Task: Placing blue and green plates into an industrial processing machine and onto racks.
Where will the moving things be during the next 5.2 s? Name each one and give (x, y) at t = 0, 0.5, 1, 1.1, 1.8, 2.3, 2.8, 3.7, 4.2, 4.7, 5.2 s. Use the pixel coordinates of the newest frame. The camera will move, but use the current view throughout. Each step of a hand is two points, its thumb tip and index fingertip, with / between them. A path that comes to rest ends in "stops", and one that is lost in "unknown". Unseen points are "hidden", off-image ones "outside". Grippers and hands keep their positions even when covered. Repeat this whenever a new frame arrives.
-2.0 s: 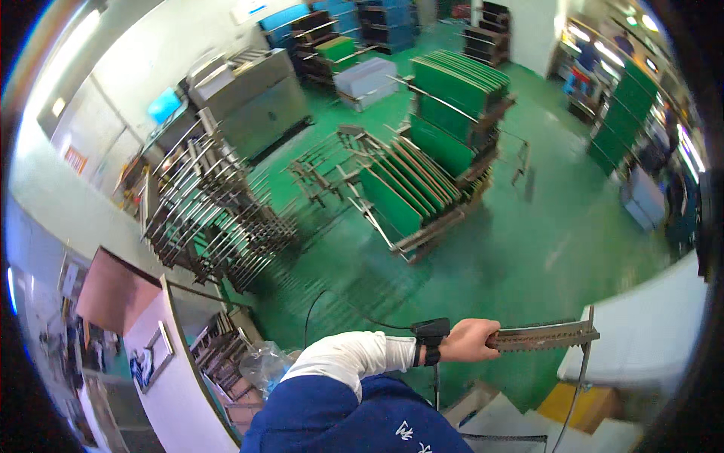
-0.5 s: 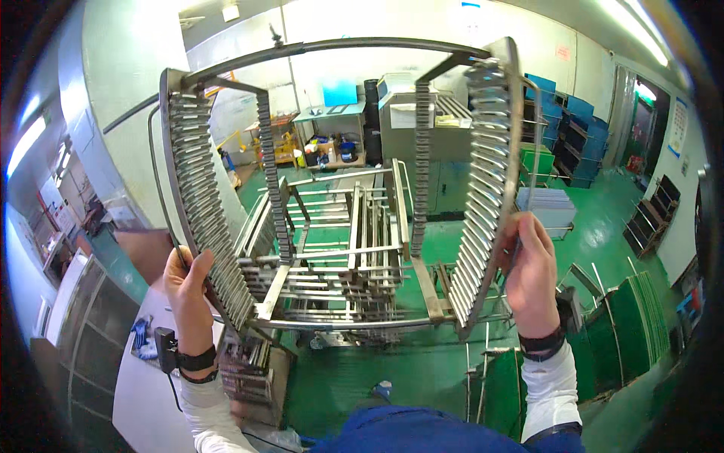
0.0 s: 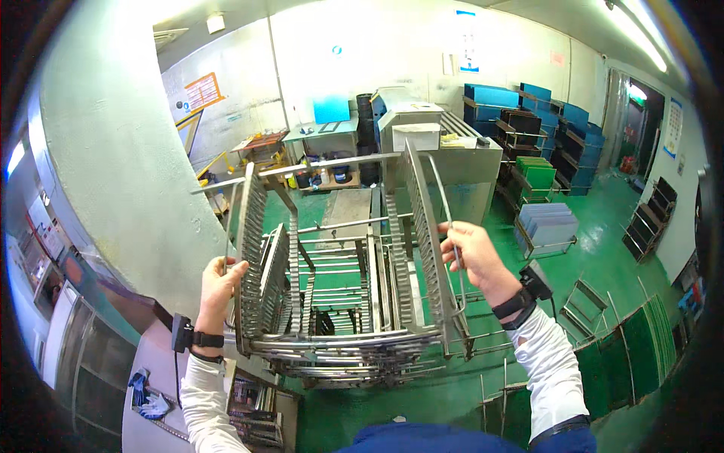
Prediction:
empty slotted metal rack: (339, 266) (338, 256) (334, 252) (334, 256) (431, 290) (431, 290) (431, 290) hidden hidden hidden hidden
metal rack of green plates: (518, 410) (518, 410) (518, 410) (518, 410) (518, 410) (518, 410) (518, 410) (514, 424) (496, 440) outside outside
left hand: (244, 265)/(238, 263) (264, 274)/(246, 250) (253, 281)/(237, 253) (252, 283)/(236, 258) (439, 376)/(429, 365) (559, 413)/(557, 415) (548, 377)/(542, 380) (554, 370)/(540, 375) (538, 389)/(535, 392) (544, 446)/(541, 447) unknown
right hand: (450, 231)/(442, 232) (439, 248)/(431, 246) (426, 252)/(416, 255) (425, 260)/(416, 262) (485, 448)/(481, 452) outside outside outside outside outside unknown

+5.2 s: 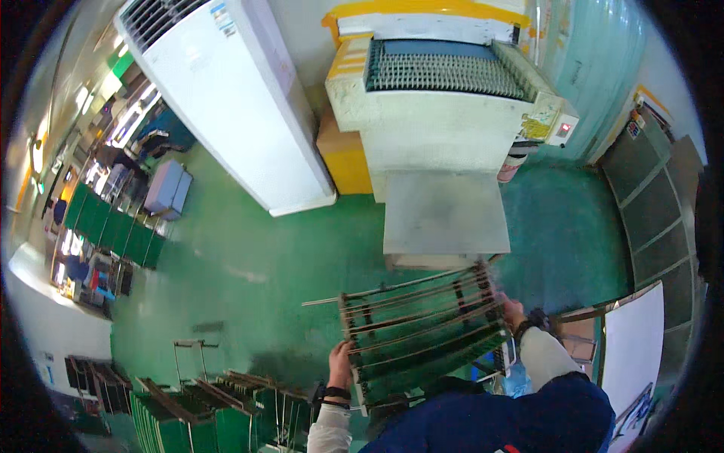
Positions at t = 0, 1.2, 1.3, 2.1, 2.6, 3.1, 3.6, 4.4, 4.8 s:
metal rack of green plates: (421, 334) (466, 135) (467, 133) (463, 66) (496, 52) stops
green copper-edged plate: hidden hidden hidden (470, 187) (450, 190) (444, 190) (450, 129) (447, 112) (460, 113)
green copper-edged plate: hidden hidden hidden (465, 172) (447, 183) (444, 189) (451, 132) (445, 119) (415, 121)
left hand: (355, 341)/(357, 337) (392, 178)/(397, 181) (392, 178)/(397, 181) (397, 171)/(397, 181) (363, 238)/(365, 245) (372, 257)/(376, 263) (422, 205)/(427, 211) (419, 162)/(426, 160) (423, 155)/(429, 152)
right hand: (509, 304)/(509, 303) (523, 186)/(522, 195) (522, 186)/(521, 195) (514, 155)/(516, 158) (470, 195)/(467, 187) (475, 187)/(480, 186) (495, 121)/(496, 120) (486, 107)/(480, 110) (502, 99)/(496, 101)

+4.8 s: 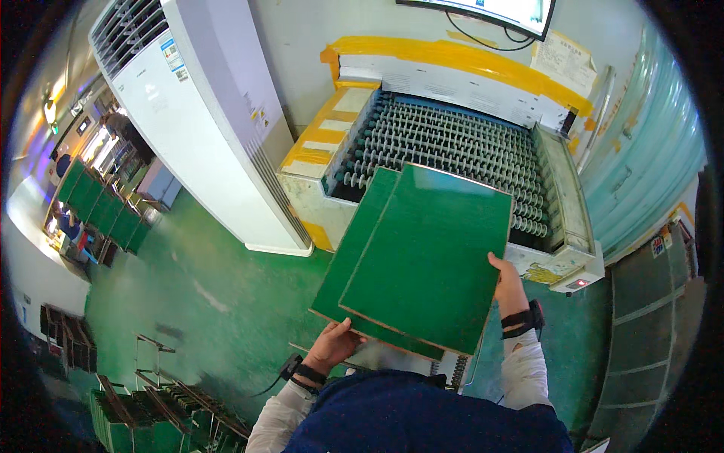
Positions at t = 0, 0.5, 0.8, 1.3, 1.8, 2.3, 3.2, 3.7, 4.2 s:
green copper-edged plate: (428, 258) (464, 202) (468, 173) (483, 217) (489, 215) (465, 179) (445, 136) (458, 130) (454, 119)
green copper-edged plate: (360, 263) (389, 262) (392, 256) (374, 226) (380, 219) (387, 240) (397, 254) (400, 250) (438, 246)
left hand: (348, 320)/(358, 315) (348, 316)/(353, 311) (342, 313)/(346, 307) (326, 280)/(330, 274) (329, 273)/(332, 267) (341, 306)/(346, 299) (352, 335)/(362, 328) (352, 331)/(359, 323) (365, 268)/(369, 258)
right hand: (492, 253)/(483, 253) (506, 223)/(501, 220) (500, 196)/(499, 196) (539, 208)/(528, 212) (538, 212)/(534, 211) (506, 197)/(504, 197) (434, 166)/(436, 154) (444, 159)/(450, 146) (474, 217)/(476, 197)

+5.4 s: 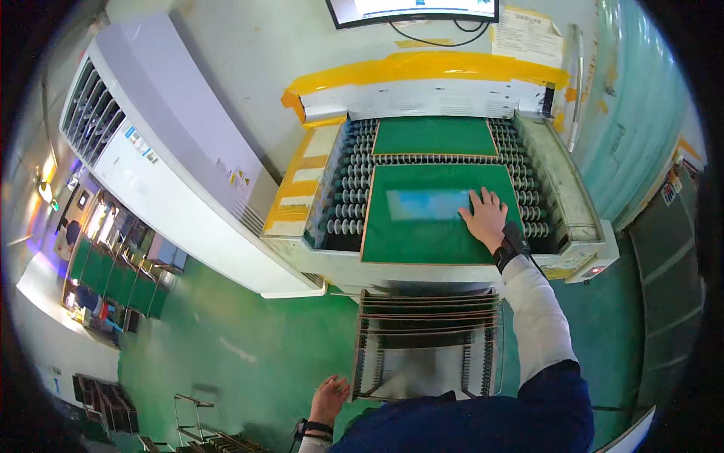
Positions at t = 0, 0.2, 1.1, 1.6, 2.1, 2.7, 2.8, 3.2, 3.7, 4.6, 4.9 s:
green copper-edged plate: (439, 213) (435, 214) (386, 209) stops
green copper-edged plate: (428, 333) (428, 333) (410, 338) stops
left hand: (330, 382)/(336, 377) (347, 394)/(345, 384) (349, 398)/(348, 394) (350, 379)/(352, 379) (361, 384)/(363, 388) (360, 384)/(362, 391) (363, 388)/(363, 392) (364, 385)/(366, 391) (359, 383)/(362, 392) (363, 377)/(366, 389) (363, 378)/(365, 391)
right hand: (463, 212)/(474, 193) (465, 211)/(476, 192) (424, 353)/(431, 343) (435, 344)/(441, 335) (443, 339)/(447, 327) (454, 339)/(451, 327) (440, 336)/(442, 327) (443, 336)/(449, 328) (443, 337)/(448, 328) (458, 340)/(453, 329) (450, 337)/(452, 327)

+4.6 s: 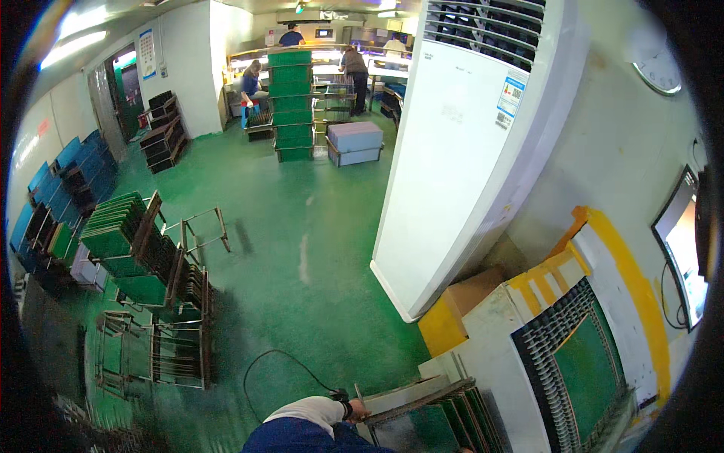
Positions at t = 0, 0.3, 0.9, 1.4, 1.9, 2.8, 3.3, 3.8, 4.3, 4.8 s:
green copper-edged plate: (432, 428) (432, 428) (440, 435) (453, 447) outside (551, 441) (559, 426) (566, 418) (569, 414) (571, 412)
left hand: (373, 412)/(361, 419) (373, 412)/(360, 419) (365, 413)/(356, 417) (364, 411)/(358, 413) (364, 412)/(355, 409) (354, 407)/(352, 404) (346, 410)/(351, 404) (363, 414)/(357, 413) stops
right hand: outside outside outside (440, 452)/outside outside outside (517, 446)/(510, 443) (524, 430)/(516, 428) (530, 426)/(520, 424) (532, 425)/(522, 425)

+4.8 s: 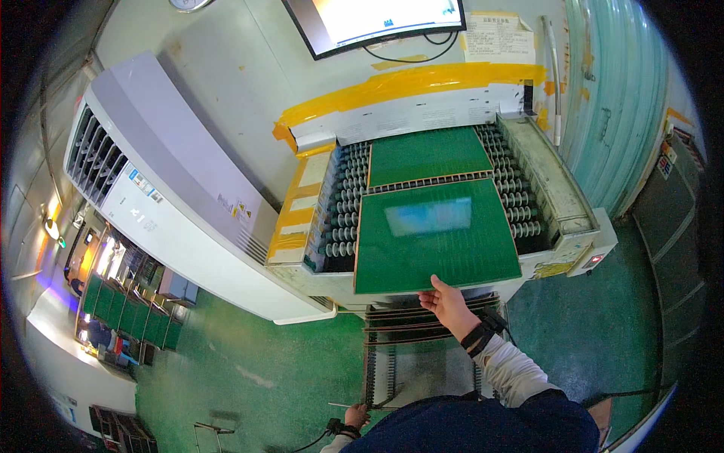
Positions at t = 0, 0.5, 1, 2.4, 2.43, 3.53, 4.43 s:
green copper-edged plate: (434, 237) (433, 231) (410, 224) stops
left hand: (364, 405)/(367, 409) (364, 406)/(366, 410) (367, 415)/(365, 413) (372, 407)/(371, 406) (373, 406)/(373, 405) (379, 400)/(378, 400) (380, 393)/(376, 393)
right hand: (435, 276)/(429, 286) (433, 272)/(426, 280) (424, 306)/(421, 314) (440, 348)/(442, 339) (440, 347)/(444, 340) (444, 349)/(452, 343) (442, 345)/(445, 336)

